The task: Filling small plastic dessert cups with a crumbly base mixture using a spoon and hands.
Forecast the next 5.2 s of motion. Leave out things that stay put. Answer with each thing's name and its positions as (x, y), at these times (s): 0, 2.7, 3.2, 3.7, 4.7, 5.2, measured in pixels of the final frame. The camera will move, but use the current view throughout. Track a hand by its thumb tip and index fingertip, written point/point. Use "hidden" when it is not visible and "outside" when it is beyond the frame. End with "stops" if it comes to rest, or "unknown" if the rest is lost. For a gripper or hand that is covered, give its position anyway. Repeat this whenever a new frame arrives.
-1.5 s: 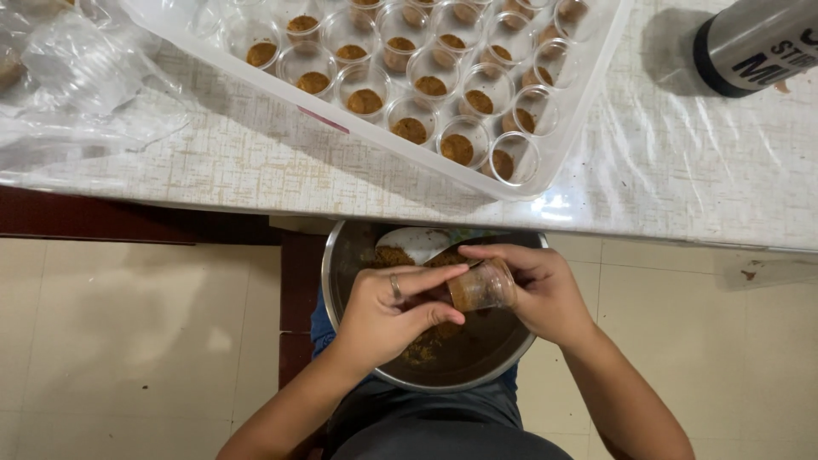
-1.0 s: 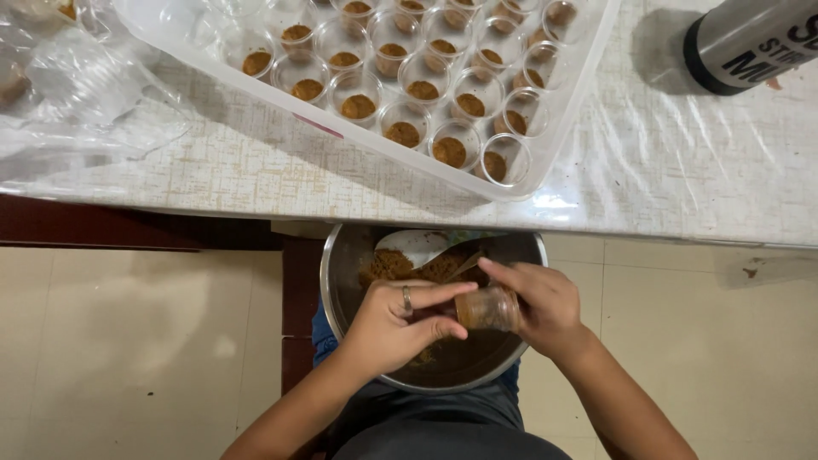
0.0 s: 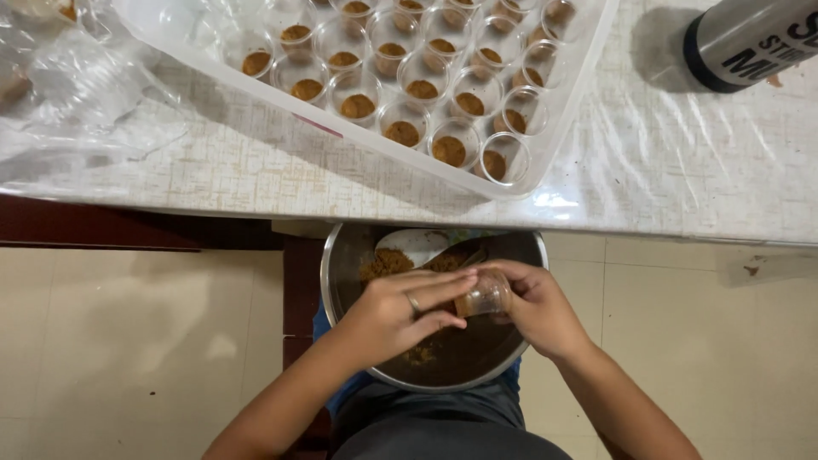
crumb-coated clear plastic cup: (491, 291) (450, 340) (447, 330) (434, 343) stops
small metal spoon: (466, 265) (466, 265) (466, 265) (448, 298) (426, 305) (429, 301)
right hand: (484, 288)/(470, 278) (457, 332)/(448, 315) (455, 329)/(450, 315) (460, 318)/(459, 292) (465, 306)/(439, 282) (446, 311)/(428, 301)

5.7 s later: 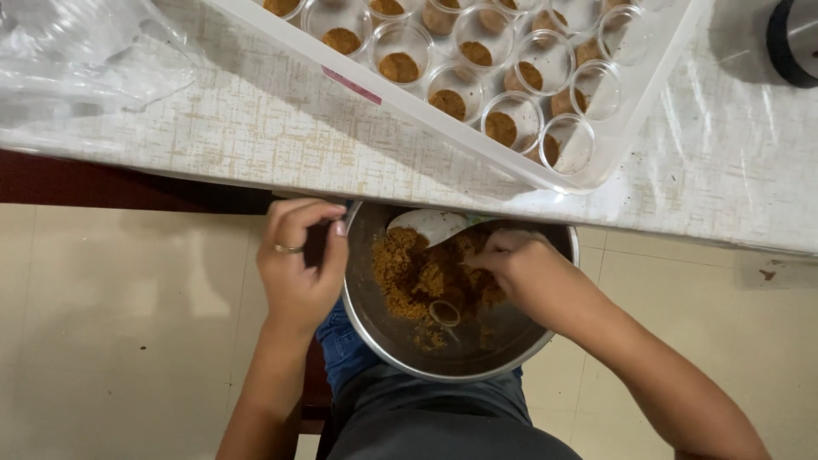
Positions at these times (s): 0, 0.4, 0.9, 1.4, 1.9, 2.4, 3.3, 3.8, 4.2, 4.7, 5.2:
small clear dessert cup: hidden hidden hidden hidden hidden hidden hidden outside (381, 271) (468, 253) (479, 245)
small metal spoon: (460, 268) (456, 267) (452, 266) (466, 273) (464, 282) (470, 281) (467, 280) (466, 282) (506, 278) (531, 233) (517, 224)
left hand: (338, 222)/(332, 214) (334, 214)/(328, 208) (345, 217)/(342, 212) (296, 229)/(283, 222) (276, 224)/(262, 217) (234, 201)/(219, 201) outside outside (368, 259)/(375, 270) (461, 246)/(461, 231) (461, 236)/(469, 214)
right hand: (493, 278)/(467, 267) (500, 256)/(486, 239) (489, 277)/(458, 258) (499, 276)/(475, 271) (496, 284)/(467, 277) (499, 283)/(475, 277) (497, 281)/(474, 280) (499, 283)/(474, 282) (547, 298)/(509, 274) (579, 269)/(553, 236) (580, 266)/(562, 234)

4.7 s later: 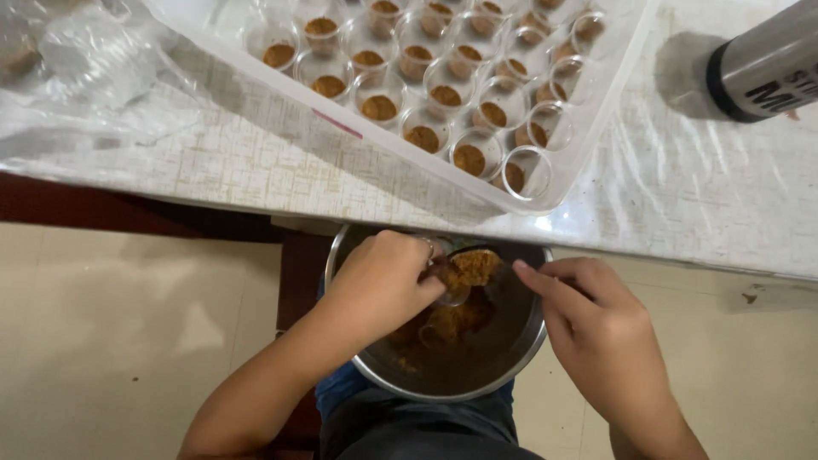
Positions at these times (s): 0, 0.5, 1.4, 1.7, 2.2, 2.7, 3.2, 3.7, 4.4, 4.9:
crumb-coated clear plastic cup: (435, 333) (435, 333) (439, 342) (475, 326) (510, 306) (487, 300) (466, 325) (458, 335) (454, 354) hidden
small clear dessert cup: (446, 284) (454, 276) (423, 298) (426, 294) (429, 292) (446, 300) (445, 324) (441, 336) (439, 361) hidden
small metal spoon: (498, 264) (487, 258) (473, 286) stops
left hand: (439, 277)/(439, 263) (437, 268)/(444, 248) (423, 276)/(419, 270) (428, 280)/(431, 275) (409, 239)/(459, 281) (411, 250)/(462, 256) (395, 252)/(441, 246) (391, 263)/(429, 237) (399, 335)/(414, 248) outside/(514, 417)
right hand: (544, 297)/(519, 267) (545, 295)/(525, 266) (457, 337)/(464, 341) (484, 322)/(486, 299) (526, 294)/(534, 265) (492, 290)/(484, 247) (470, 309)/(430, 291) (428, 337)/(435, 300) (421, 362)/(418, 323) (437, 376)/(407, 321)

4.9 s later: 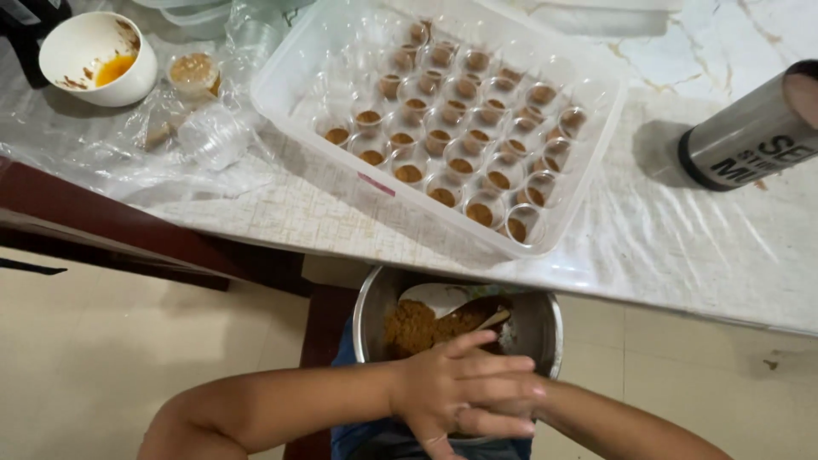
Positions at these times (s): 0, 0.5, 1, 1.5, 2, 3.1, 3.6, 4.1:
crumb-coated clear plastic cup: hidden hidden hidden hidden (517, 312) (541, 318) (537, 323) (522, 340)
small clear dessert cup: hidden hidden hidden (507, 322) (455, 300) (491, 337) (492, 326) (485, 327)
left hand: outside/(526, 428) (483, 348)/(501, 274) (501, 442)/(551, 397) (510, 342)/(533, 288) (466, 341)/(461, 285) (494, 363)/(522, 303) (498, 355)/(508, 315) (497, 353)/(469, 307)
right hand: (456, 398)/(429, 347) (468, 369)/(464, 348) (486, 363)/(458, 331) (498, 311)/(494, 299) (519, 302)/(504, 303) (524, 320)/(516, 316) (530, 311)/(523, 320) (526, 332)/(525, 293)

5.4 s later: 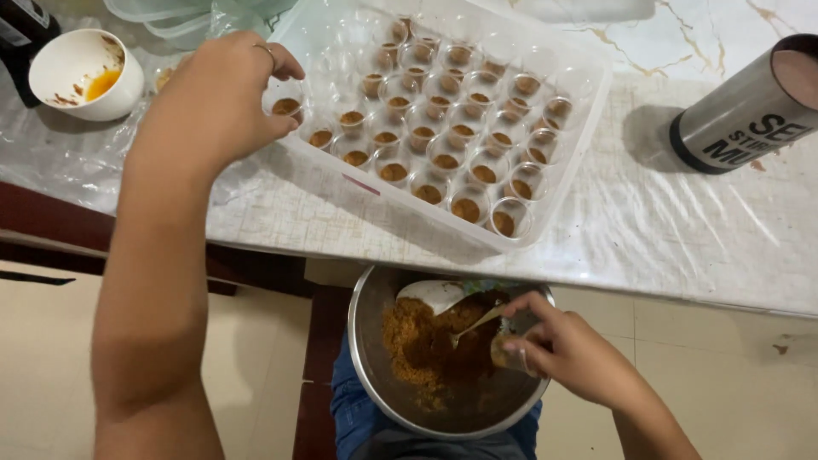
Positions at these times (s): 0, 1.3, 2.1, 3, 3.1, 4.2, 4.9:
crumb-coated clear plastic cup: (514, 353) (457, 370) stops
small metal spoon: (477, 323) (466, 323) (452, 325) (432, 318) (438, 329) (448, 319) (445, 331)
steel mixing bowl: (451, 351) (451, 351) (452, 331) (464, 335) (463, 336) (453, 346) (453, 346)
left hand: (289, 114)/(286, 73) (275, 124)/(237, 106) (361, 289)/(347, 262) (363, 286)/(357, 266) (362, 287)/(357, 267) (254, 278)/(238, 282) (283, 272)/(266, 273)
right hand: (506, 345)/(504, 321) (490, 326)/(477, 300) (480, 324)/(478, 317) (461, 332)/(455, 331) (462, 338)/(457, 339) (479, 334)/(465, 325) (479, 338)/(465, 332)

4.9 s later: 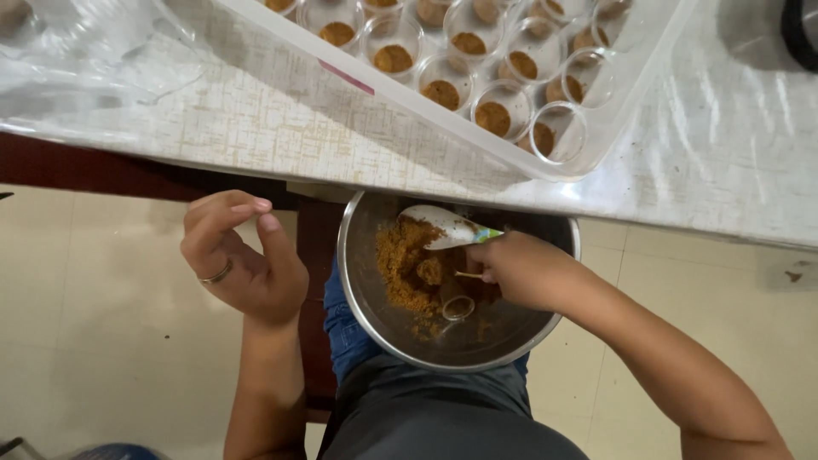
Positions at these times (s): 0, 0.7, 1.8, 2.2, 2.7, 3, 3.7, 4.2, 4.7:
small clear dessert cup: hidden hidden hidden hidden hidden (339, 211) (460, 261) (461, 245) (459, 228)
small metal spoon: (460, 273) (467, 278) (473, 289) (475, 289) (478, 290) (503, 277) (513, 277) (507, 249) (497, 235)
left hand: (265, 207)/(241, 210) (258, 183)/(240, 184) outside outside outside (306, 170)/(272, 189) (454, 261)/(426, 259) (453, 243)/(431, 244) (442, 232)/(431, 231)
right hand: (495, 279)/(478, 271) (495, 282)/(486, 276) (501, 295)/(492, 290) (501, 297)/(491, 291) (505, 298)/(495, 294) (543, 297)/(524, 287) (531, 303)/(519, 279) (533, 300)/(532, 279) (516, 276)/(518, 254)

